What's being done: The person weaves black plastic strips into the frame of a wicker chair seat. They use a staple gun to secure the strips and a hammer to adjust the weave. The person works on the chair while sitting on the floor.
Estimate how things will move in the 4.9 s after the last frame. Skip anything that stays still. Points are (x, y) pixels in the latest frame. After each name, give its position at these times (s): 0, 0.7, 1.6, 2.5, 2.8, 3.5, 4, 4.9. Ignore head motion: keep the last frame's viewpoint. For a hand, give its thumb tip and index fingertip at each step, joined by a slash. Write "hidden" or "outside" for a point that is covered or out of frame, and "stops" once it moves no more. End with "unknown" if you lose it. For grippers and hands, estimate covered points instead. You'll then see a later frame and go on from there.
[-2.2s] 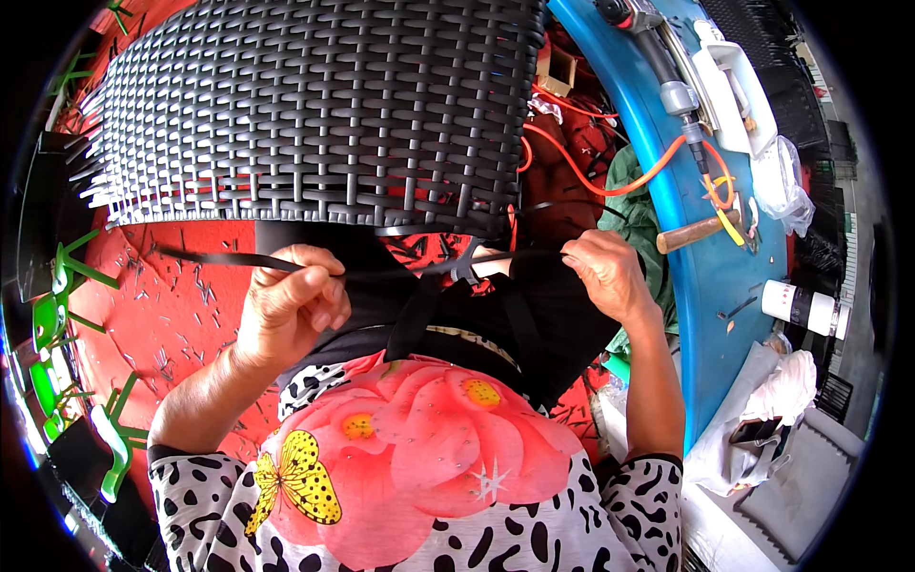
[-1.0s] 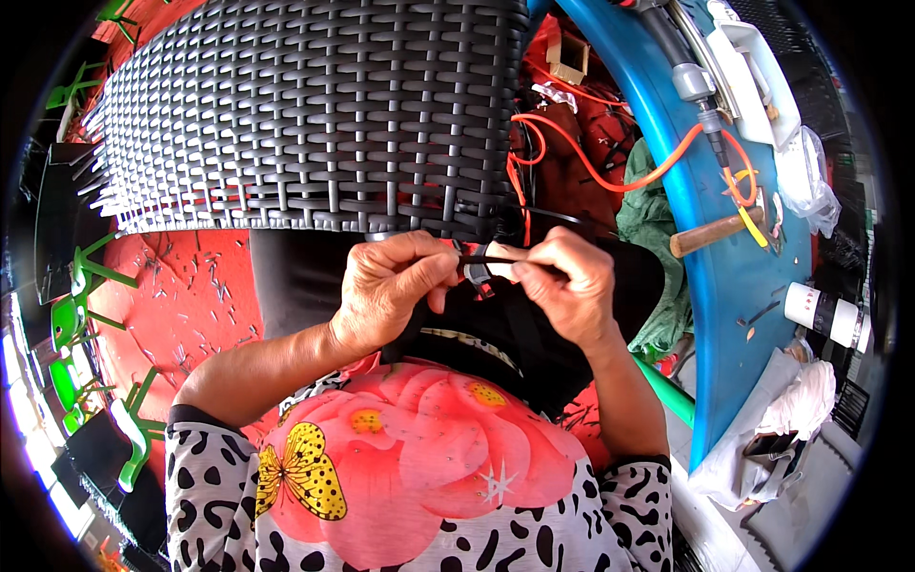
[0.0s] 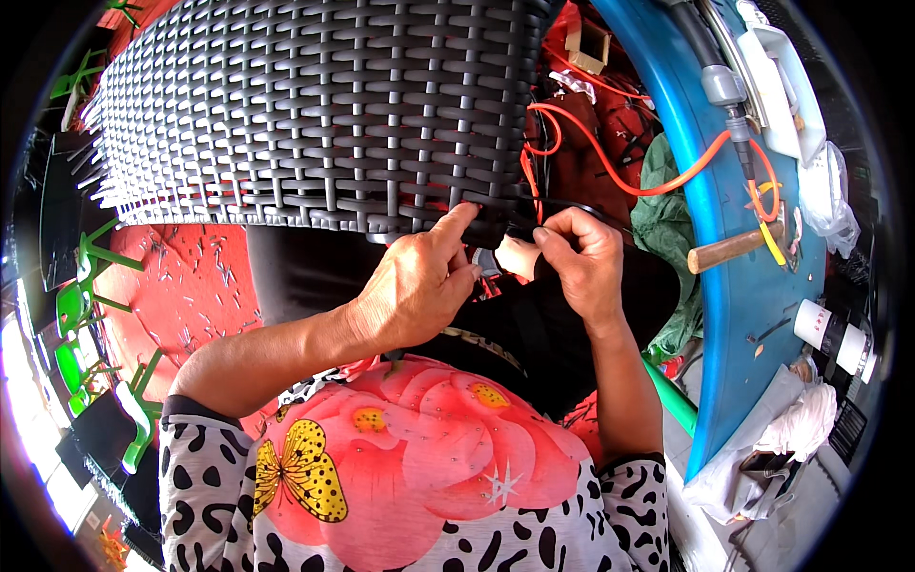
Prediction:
black plastic weaving strip: (520, 229) (494, 220) (460, 212) (432, 207) (383, 236) (390, 202) (329, 223) (333, 192)
left hand: (468, 271)/(465, 209) (473, 231)/(469, 227) (418, 260)/(408, 195) (415, 207)/(417, 205) (364, 253)/(362, 245) (386, 234)/(388, 208) (311, 234)/(319, 225) (311, 201)/(324, 190)
right hand: (537, 233)/(544, 243) (512, 224)/(521, 217) (476, 229)/(476, 194) (453, 215)/(438, 196) (411, 227)/(392, 203) (410, 201)/(398, 156) (354, 215)/(335, 187) (349, 198)/(332, 165)

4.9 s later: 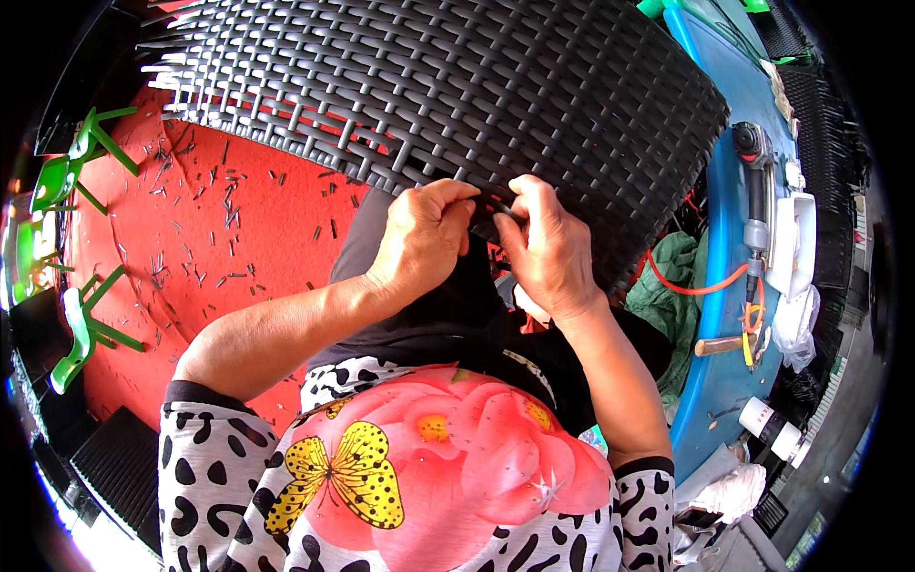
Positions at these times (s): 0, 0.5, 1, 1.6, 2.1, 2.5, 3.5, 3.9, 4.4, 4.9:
black plastic weaving strip: (495, 204) (455, 187) (482, 183) (467, 172) (452, 172) (446, 158) (375, 151) (398, 148) (369, 142) (315, 135)
left hand: (470, 202)/(474, 195) (416, 200)/(422, 175) (451, 229)/(450, 163) (442, 177)/(444, 174) (411, 207)/(414, 155) (425, 180)/(427, 155) (344, 155)/(348, 152) (360, 180)/(362, 144) (359, 142)/(366, 143) (285, 148)/(296, 137)
right hand: (506, 217)/(518, 185) (480, 201)/(493, 175) (504, 192)/(518, 166) (479, 186)/(485, 159) (474, 178)/(478, 152) (466, 167)/(475, 140) (405, 165)/(405, 144) (420, 156)/(417, 128) (384, 148)/(379, 133) (344, 144)/(338, 118)

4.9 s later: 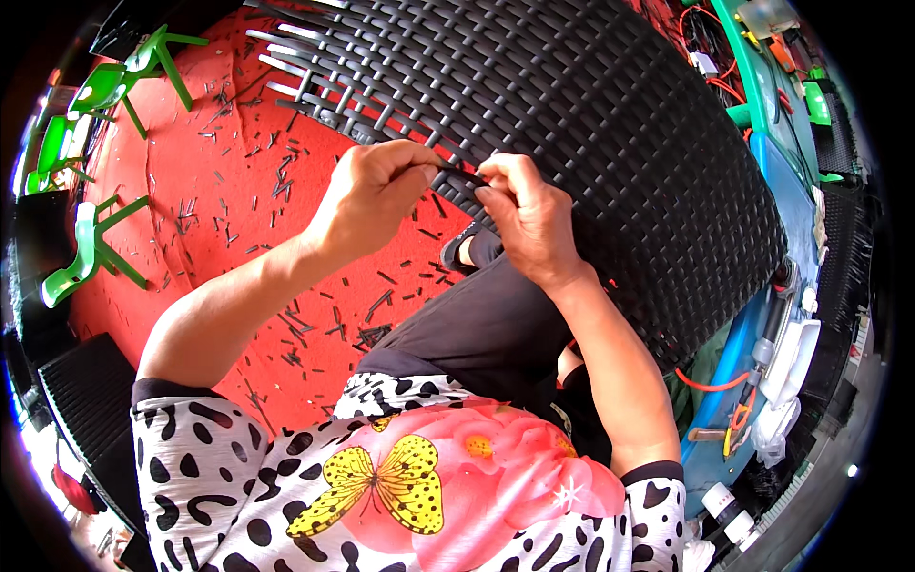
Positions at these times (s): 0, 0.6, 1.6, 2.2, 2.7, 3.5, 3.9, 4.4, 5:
black plastic weaving strip: (460, 173) (470, 166) (442, 150) (428, 143) (423, 135) (444, 166) (442, 167) (428, 152) (399, 155)
left hand: (427, 175)/(437, 166) (455, 173)/(462, 161) (409, 137)/(417, 141) (399, 161)/(407, 135) (413, 136)/(419, 134) (427, 168)/(434, 184) (430, 169)/(440, 186) (406, 156)/(411, 159) (357, 175)/(370, 144)
right hand: (484, 193)/(490, 167) (496, 184)/(496, 152) (465, 166)/(470, 136) (457, 141)/(465, 113) (456, 129)/(462, 103) (464, 160)/(465, 148) (466, 160)/(465, 142) (440, 158)/(438, 142) (422, 166)/(422, 135)

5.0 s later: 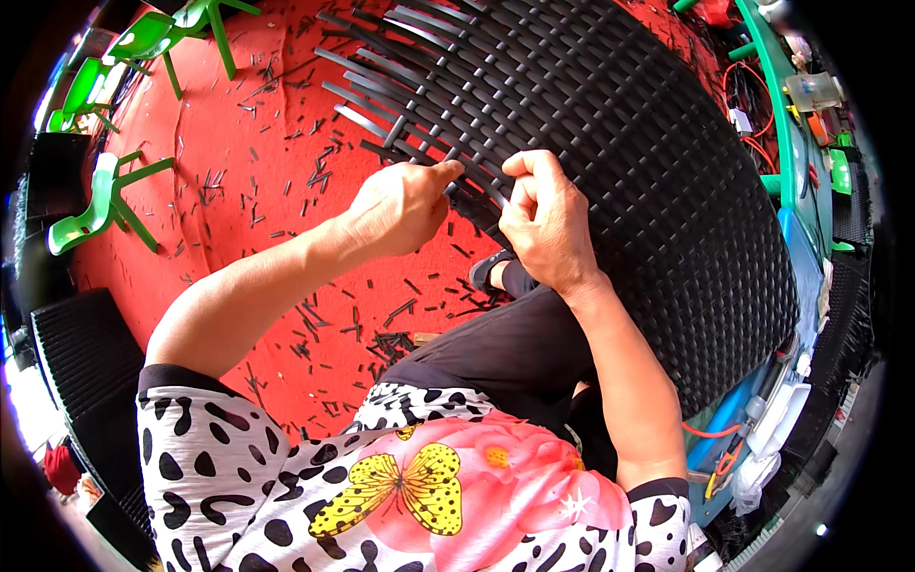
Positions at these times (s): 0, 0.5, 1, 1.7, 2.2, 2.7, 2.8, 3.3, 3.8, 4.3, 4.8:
black plastic weaving strip: (482, 186) (474, 178) (473, 167) (436, 143) (431, 139) (403, 135) (381, 131) (571, 293) (500, 209) (492, 204) (547, 259)
left hand: (434, 195)/(450, 165) (461, 190)/(461, 180) (458, 167)/(458, 169) (402, 163)/(413, 140) (412, 135)/(415, 140) (314, 61)/(326, 63) (284, 55)/(297, 54) (303, 62)/(317, 75) (259, 17)/(255, 37) (340, 50)/(340, 71) (347, 46)/(350, 58)
right hand: (506, 204)/(512, 174) (495, 188)/(504, 158) (493, 183)/(494, 166) (457, 163)/(467, 136) (442, 157)/(453, 129) (488, 220)/(483, 206) (482, 255)/(478, 240) (679, 418)/(696, 407) (703, 411)/(708, 403) (686, 415)/(688, 414) (683, 423)/(687, 419)

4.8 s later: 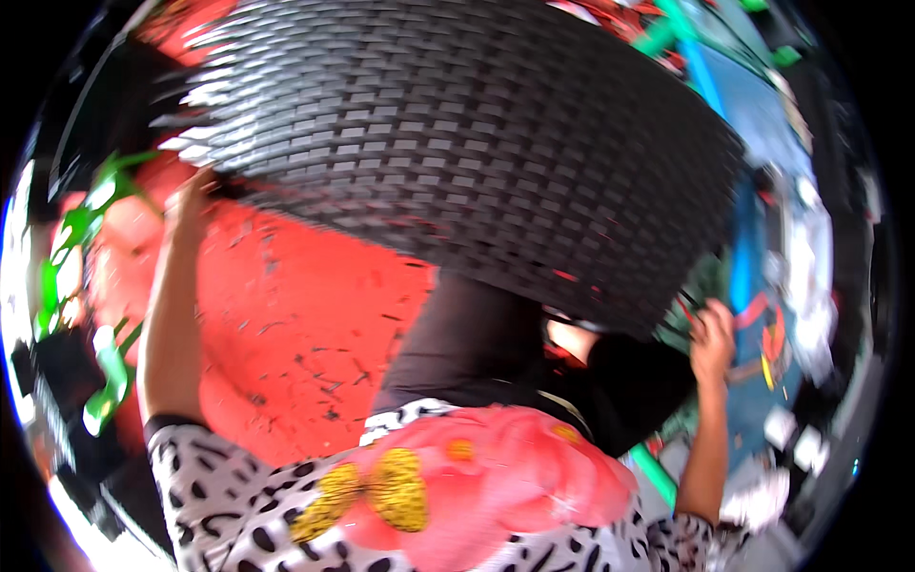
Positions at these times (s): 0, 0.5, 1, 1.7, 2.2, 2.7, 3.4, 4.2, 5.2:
black plastic weaving strip: (429, 246) (473, 262) (456, 258) (482, 273) (369, 248) (400, 246) (498, 268) (489, 269) (515, 273)
black woven wicker chair panel: (472, 143) (472, 143) (472, 143) (472, 143) (472, 143) (472, 143) (485, 135) (495, 147) (496, 134)
left hand: (205, 169)/(214, 174) (171, 153)/(169, 164) (165, 152)/(164, 156) (122, 208)/(122, 207) (205, 215)/(212, 228) (224, 217)/(226, 201) (201, 207)/(193, 217) (137, 207)/(132, 221) (333, 246)/(342, 222)
right hand: (703, 323)/(705, 316) (693, 336)/(704, 342) (623, 332)/(640, 299) (711, 324)/(716, 305) (714, 324)/(715, 315) (715, 326)/(716, 314) (697, 296)/(684, 281) (691, 300)/(690, 279) (688, 309)/(681, 296)

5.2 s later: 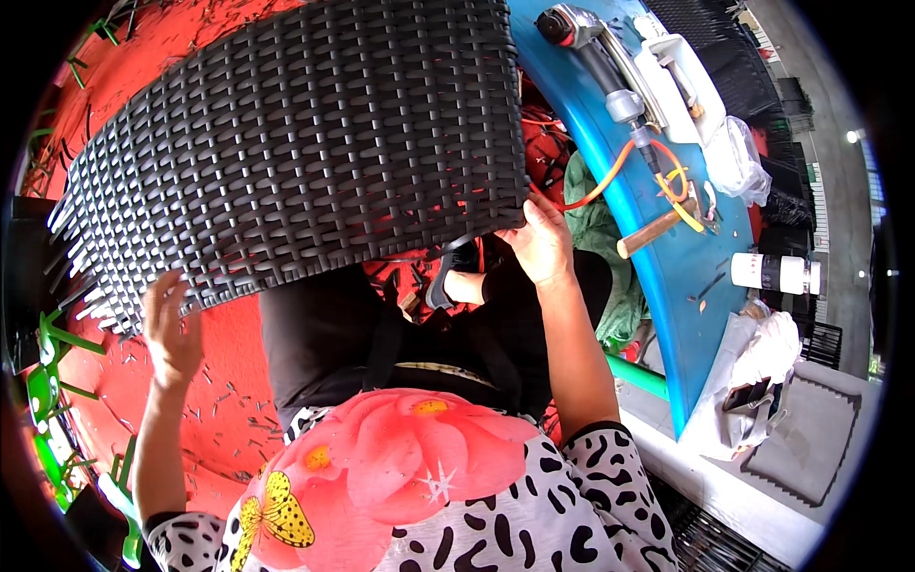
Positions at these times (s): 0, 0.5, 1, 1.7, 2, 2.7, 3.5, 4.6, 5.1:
black plastic weaving strip: (329, 255) (330, 253) (337, 252) (351, 251) (360, 253) (364, 250) (364, 248) (357, 255) (355, 249)
black woven wicker chair panel: (307, 143) (300, 146) (301, 149) (297, 160) (286, 168) (281, 164) (279, 159) (272, 171) (271, 162)
left hand: (184, 304)/(176, 281) (260, 314)/(255, 293) (283, 306)/(280, 282) (447, 286)/(468, 255) (472, 259)/(494, 231) (482, 263)/(492, 239) (475, 248)/(492, 228) (469, 267)/(480, 246) (462, 247)/(482, 239)
right hand: (530, 201)/(517, 192) (522, 196)/(512, 192) (530, 203)/(520, 192) (512, 228)/(520, 215) (505, 239)/(514, 228) (501, 218)/(489, 213) (504, 210)/(499, 207) (493, 238)/(488, 226) (491, 226)/(492, 225)

